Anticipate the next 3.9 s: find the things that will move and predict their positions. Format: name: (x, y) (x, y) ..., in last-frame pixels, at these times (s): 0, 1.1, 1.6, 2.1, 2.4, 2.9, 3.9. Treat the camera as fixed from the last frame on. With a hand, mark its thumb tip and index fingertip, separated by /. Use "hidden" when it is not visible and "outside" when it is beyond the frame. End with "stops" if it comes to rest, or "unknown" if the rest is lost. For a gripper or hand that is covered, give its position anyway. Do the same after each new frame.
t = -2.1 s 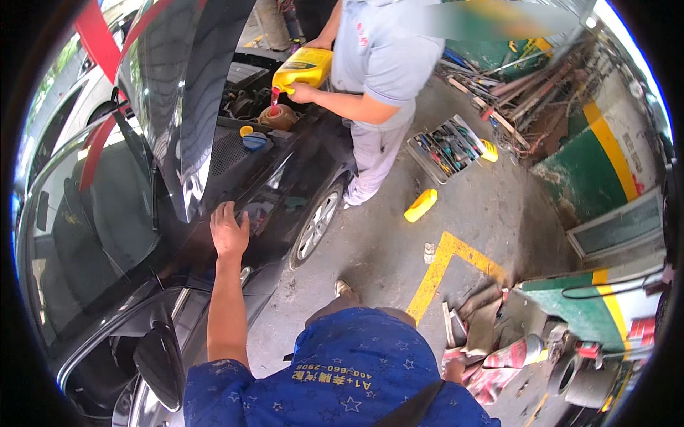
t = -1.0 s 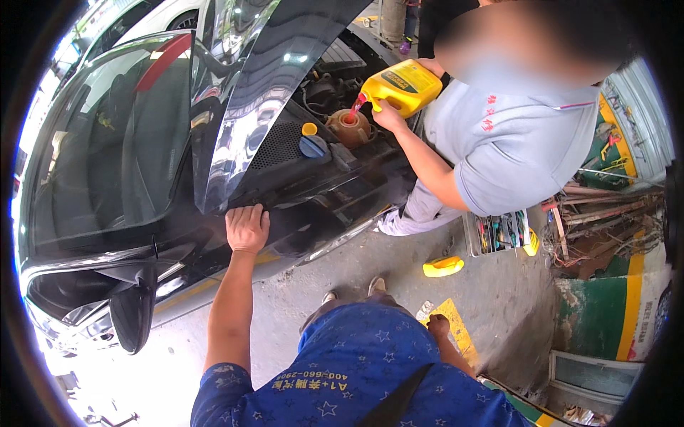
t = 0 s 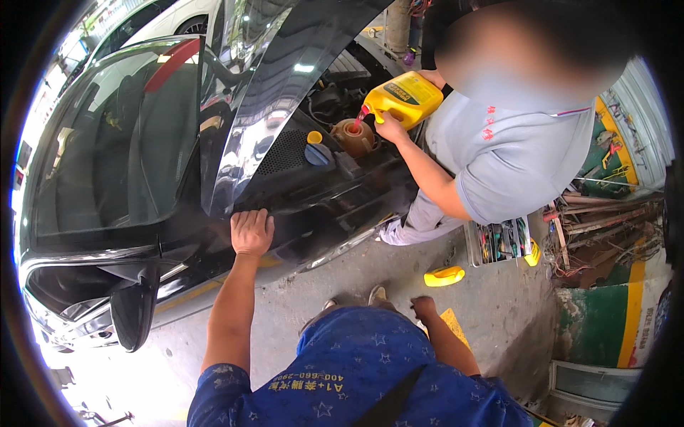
left hand: (267, 220)/(262, 214) (265, 217)/(260, 212) (276, 215)/(272, 207) (442, 276)/(436, 264) (489, 206)/(487, 213) (481, 146)/(487, 152) (458, 151)/(456, 160)
right hand: (406, 299)/(406, 300) (417, 326)/(419, 329) (404, 388)/(403, 389) (459, 362)/(455, 362) (515, 327)/(511, 327) (517, 273)/(515, 274) (508, 101)/(507, 104)

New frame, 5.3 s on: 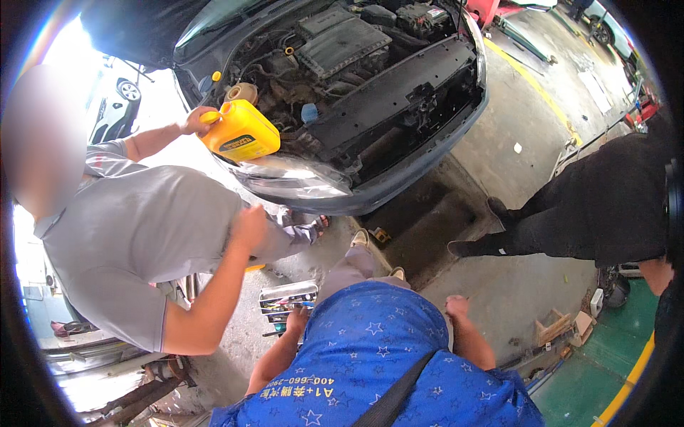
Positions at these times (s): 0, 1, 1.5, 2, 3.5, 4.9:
right hand: (449, 299)/(446, 300) (445, 291)/(446, 288) (443, 314)/(445, 313) (443, 305)/(444, 298) (443, 312)/(444, 306) (456, 319)/(454, 318)

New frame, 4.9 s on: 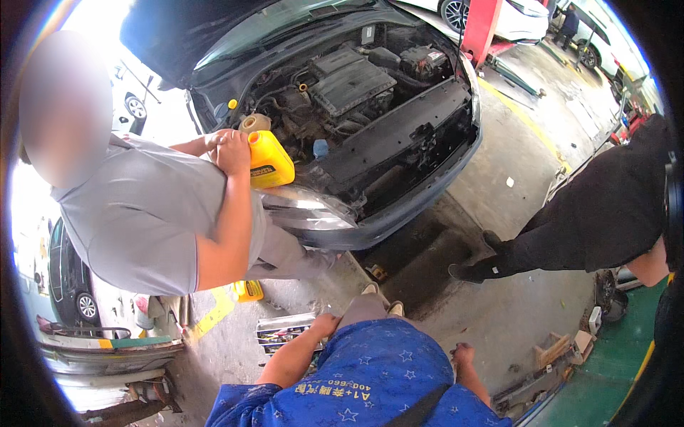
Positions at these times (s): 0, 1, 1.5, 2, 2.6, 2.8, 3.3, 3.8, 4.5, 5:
left hand: (342, 319)/(336, 322) (388, 261)/(384, 268) (557, 303)/(551, 304) (610, 264)/(608, 269) (600, 188)/(604, 191) (574, 158)/(575, 160) (528, 157)/(525, 159) (504, 116)/(501, 119) (461, 77)/(461, 83) (394, 15)/(393, 17)
right hand: (458, 345)/(455, 344) (548, 353)/(546, 348) (585, 328)/(587, 322) (614, 285)/(616, 273) (627, 226)/(625, 223) (623, 207)/(621, 204) (601, 141)/(598, 140) (562, 75)/(559, 77) (467, 2)/(466, 3) outside

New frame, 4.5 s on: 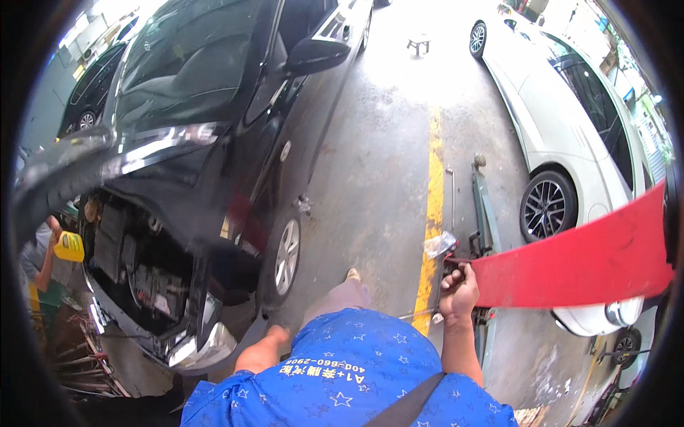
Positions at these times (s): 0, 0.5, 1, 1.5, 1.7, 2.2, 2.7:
black car driver's door: (312, 80) (312, 80) (312, 80) (290, 74) (286, 75) (348, 85) (408, 143)
left hand: (291, 327)/(285, 329) (359, 143)/(362, 142) (360, 47)/(356, 50) (348, 36)/(337, 42) (343, 35)/(337, 42) (402, 56)/(392, 59) (472, 106)/(476, 113)
right hand: (471, 265)/(464, 266) (514, 165)/(510, 165) (466, 45)/(464, 46) (453, 31)/(451, 34) (441, 40)/(441, 41) (398, 20)/(399, 24) (359, 34)/(362, 38)

